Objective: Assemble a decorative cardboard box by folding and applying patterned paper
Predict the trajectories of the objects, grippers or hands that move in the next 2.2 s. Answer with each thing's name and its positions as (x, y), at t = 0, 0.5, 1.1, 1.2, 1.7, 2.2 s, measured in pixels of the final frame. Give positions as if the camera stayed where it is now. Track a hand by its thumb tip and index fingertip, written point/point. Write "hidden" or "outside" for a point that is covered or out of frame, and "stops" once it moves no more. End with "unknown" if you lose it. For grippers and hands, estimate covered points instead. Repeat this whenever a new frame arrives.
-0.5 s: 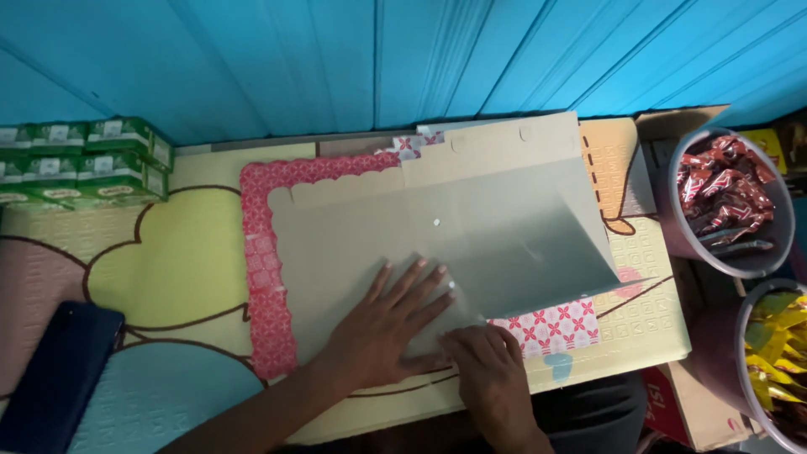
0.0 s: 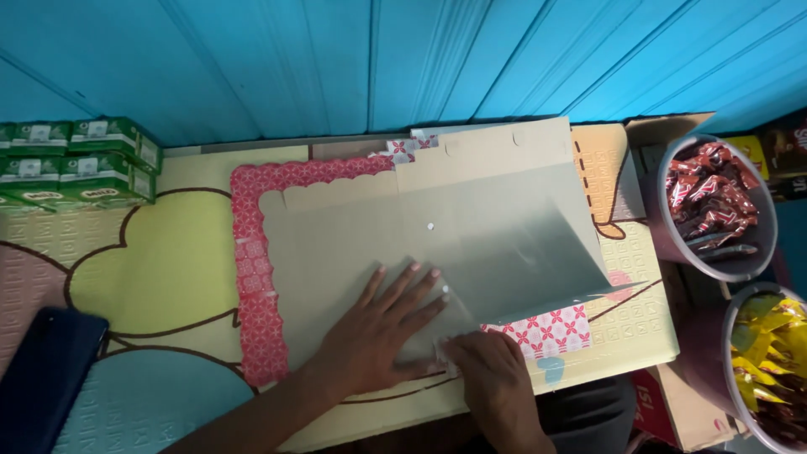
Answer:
left hand: (441, 367)/(444, 299) (441, 367)/(445, 296) (442, 366)/(446, 297) (442, 366)/(446, 297) (462, 333)/(457, 265) (479, 315)/(462, 230)
right hand: (455, 367)/(446, 346) (465, 366)/(459, 343) (486, 367)/(475, 336) (487, 366)/(476, 336) (454, 406)/(482, 362) (428, 425)/(480, 366)

